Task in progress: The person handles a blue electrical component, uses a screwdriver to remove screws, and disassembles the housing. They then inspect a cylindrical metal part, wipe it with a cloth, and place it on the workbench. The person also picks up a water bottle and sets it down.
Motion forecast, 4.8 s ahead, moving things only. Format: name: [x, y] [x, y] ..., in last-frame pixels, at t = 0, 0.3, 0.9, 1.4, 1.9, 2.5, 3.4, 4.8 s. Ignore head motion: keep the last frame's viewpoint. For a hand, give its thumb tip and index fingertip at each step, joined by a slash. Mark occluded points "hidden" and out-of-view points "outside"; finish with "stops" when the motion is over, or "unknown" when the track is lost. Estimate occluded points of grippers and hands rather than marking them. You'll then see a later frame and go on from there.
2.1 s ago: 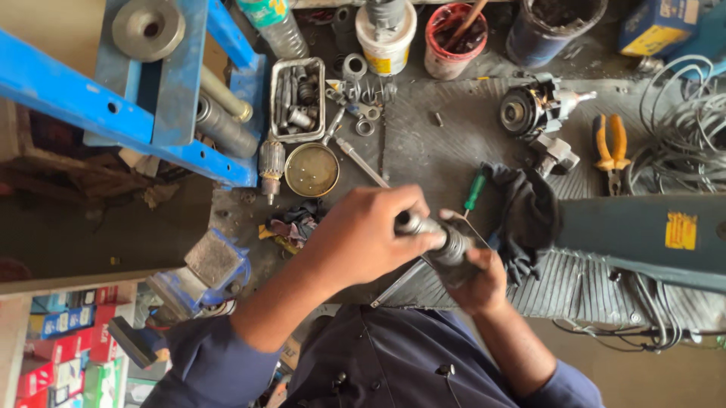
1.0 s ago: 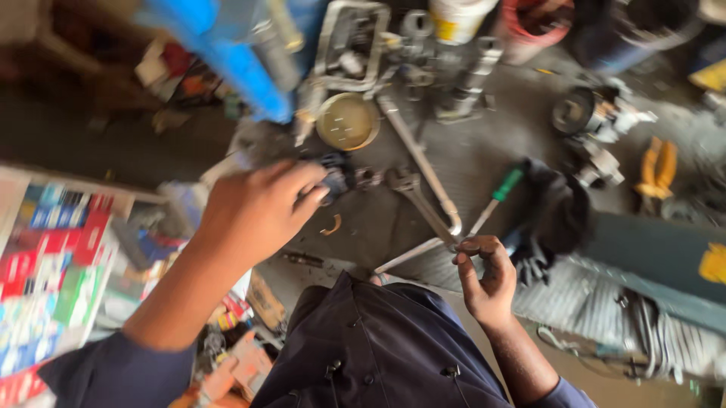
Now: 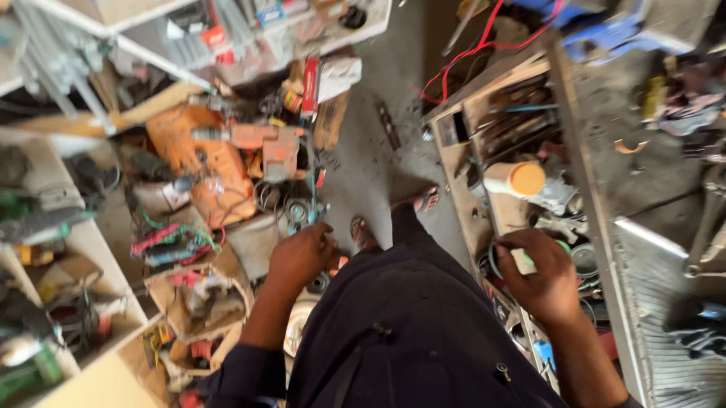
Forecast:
black cloth: [700, 329] [700, 329] [700, 329] [700, 329] [700, 329] [700, 329] [700, 329] outside
left hand: [335, 244]/[328, 233] [315, 268]/[308, 261] [307, 271]/[301, 264] [315, 275]/[311, 270] [304, 256]/[303, 255] [389, 222]/[385, 198] outside outside
right hand: [501, 249]/[504, 243] [488, 293]/[489, 286] [502, 334]/[508, 326] [504, 320]/[506, 313] [505, 304]/[510, 293] [526, 370]/[534, 363] outside outside

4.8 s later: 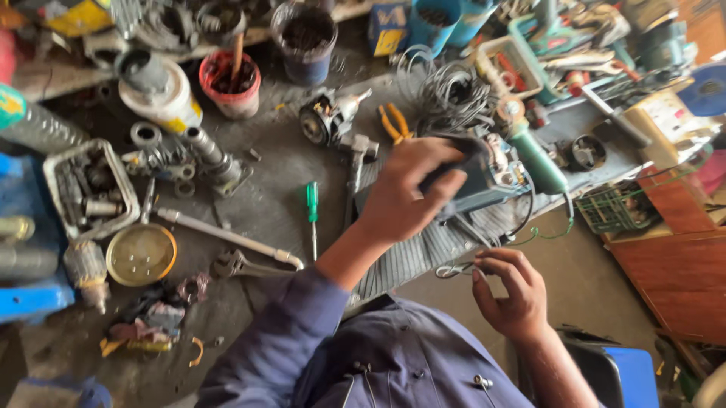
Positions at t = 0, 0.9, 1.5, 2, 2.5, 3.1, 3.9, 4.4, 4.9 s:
black cloth: [451, 164] [343, 225] [405, 283] [429, 242] [391, 301] [212, 348] [117, 367] stops
small greasy ring-shaped part: [193, 288] [193, 288] [193, 288] [193, 288] [193, 288] [193, 288] [193, 288] [194, 284] [188, 241]
left hand: [454, 183]/[449, 153] [339, 212]/[338, 204] [393, 288]/[416, 275] [449, 343]/[443, 281] [383, 276]/[383, 290] [181, 328]/[180, 334] [175, 309]/[148, 284] [200, 297]/[181, 275] [202, 252]/[174, 237]
right hand: [477, 273]/[480, 264] [473, 275]/[476, 266] [388, 298]/[384, 259] [478, 236]/[432, 228] [469, 336]/[389, 308] [400, 323]/[383, 303] [401, 311]/[389, 294] [404, 310]/[393, 291] [412, 308]/[400, 288]

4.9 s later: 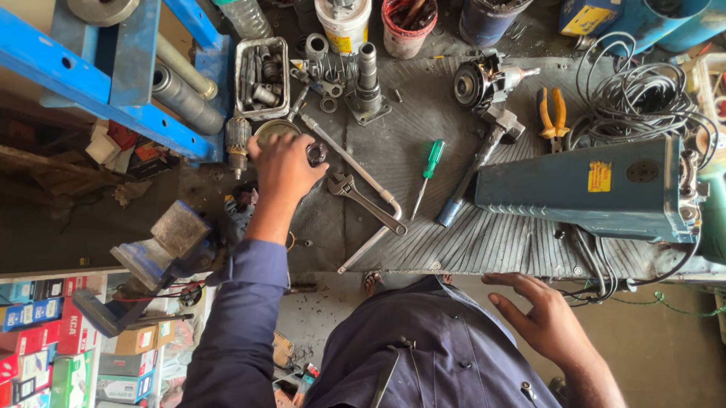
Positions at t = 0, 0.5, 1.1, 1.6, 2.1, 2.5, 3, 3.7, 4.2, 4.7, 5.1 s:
black cloth: [235, 223] [235, 223] [207, 252] [239, 237] [275, 244] hidden hidden hidden hidden hidden hidden
adjustable wrench: [365, 202] [365, 202] [365, 202] [364, 213] [430, 275] [714, 365] outside outside outside outside outside
green-handled screwdriver: [429, 171] [429, 171] [429, 171] [429, 171] [429, 171] [441, 164] outside outside outside outside outside
left hand: [324, 166]/[310, 143] [353, 229]/[344, 205] [249, 233]/[248, 230] [255, 245]/[257, 224] [414, 181]/[415, 163] [447, 178]/[434, 159] outside outside outside outside outside
right hand: [493, 301]/[488, 277] [471, 300]/[469, 280] [406, 272]/[409, 255] [381, 250]/[401, 235] [445, 320]/[434, 317] [666, 360]/[657, 347] outside outside/[725, 273] outside outside outside

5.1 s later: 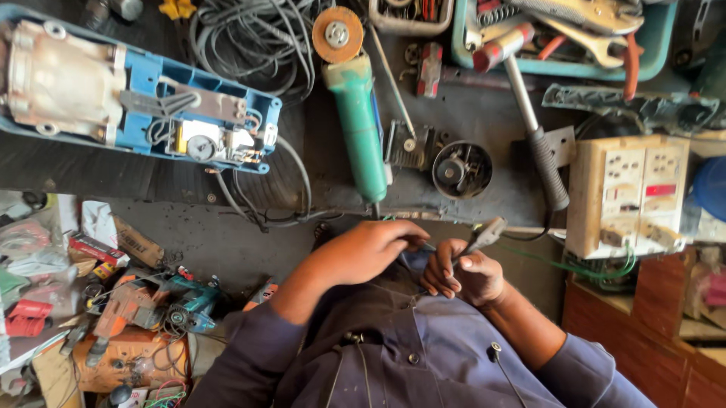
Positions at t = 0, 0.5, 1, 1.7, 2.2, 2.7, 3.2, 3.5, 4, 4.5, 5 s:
adjustable wrench: [470, 246] [413, 312] [499, 304] [542, 105] outside stops
green-handled screwdriver: [422, 244] [400, 232] [375, 219] [422, 105] stops
dirty light grey rag: outside outside outside outside outside outside [573, 55] [452, 125] [516, 132] [361, 107] [452, 109]
left hand: [401, 247]/[418, 236] [406, 318]/[411, 321] [401, 244]/[405, 233] [377, 199]/[383, 182] [364, 193]/[369, 176] [395, 197]/[397, 179] [422, 197]/[413, 139] [465, 163]/[470, 130] [545, 248]/[550, 198] [338, 107]/[368, 86] [484, 167]/[475, 119]
right hand: [466, 260]/[454, 274] [404, 330]/[393, 327] [487, 314]/[475, 299] [569, 99]/[547, 86] [485, 134]/[458, 118] outside [585, 103]/[628, 61] [516, 219]/[519, 135] [627, 86]/[526, 88] [621, 235]/[469, 147] [536, 166]/[544, 118]

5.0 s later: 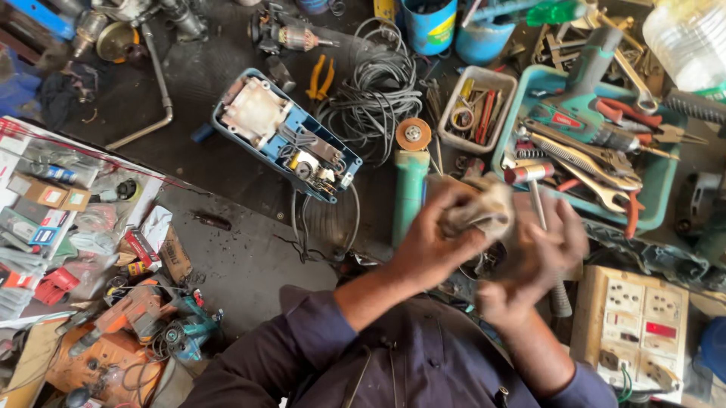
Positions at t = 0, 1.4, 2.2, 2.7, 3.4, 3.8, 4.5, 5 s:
dirty light grey rag: [481, 211] [535, 231] [449, 240] [504, 243] [508, 220] [489, 206] [453, 255] [373, 187]
left hand: [490, 243]/[493, 213] [508, 313]/[518, 198] [437, 221]/[455, 200] [485, 253]/[508, 205] [508, 281]/[520, 236] [491, 267]/[512, 234] [471, 259]/[469, 246] [423, 231]/[425, 216]
right hand: [528, 252]/[540, 224] [587, 249]/[546, 217] [594, 303]/[554, 190] [502, 227]/[544, 190] [548, 238]/[506, 219] [523, 226]/[519, 206] [489, 286]/[469, 254] [639, 133]/[677, 85]

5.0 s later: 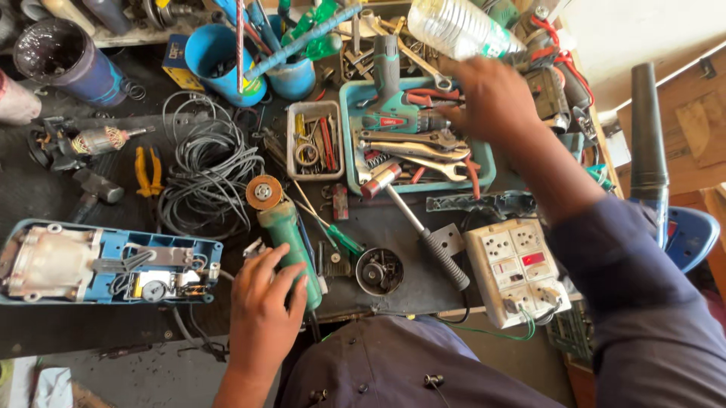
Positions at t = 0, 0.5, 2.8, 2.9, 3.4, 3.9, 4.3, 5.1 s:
dirty light grey rag: [255, 249] [251, 266] stops
clear water bottle with green label: [465, 31] [460, 17] outside outside hidden hidden hidden hidden
teal cordless drill: [390, 110] [390, 110] [390, 110] [390, 110] [390, 110] [390, 110] [390, 110] [450, 9]
right hand: [435, 115]/[439, 70] [428, 41]/outside outside outside [601, 407]/[600, 396] [435, 328]/[432, 319] [387, 150]/[402, 122] outside

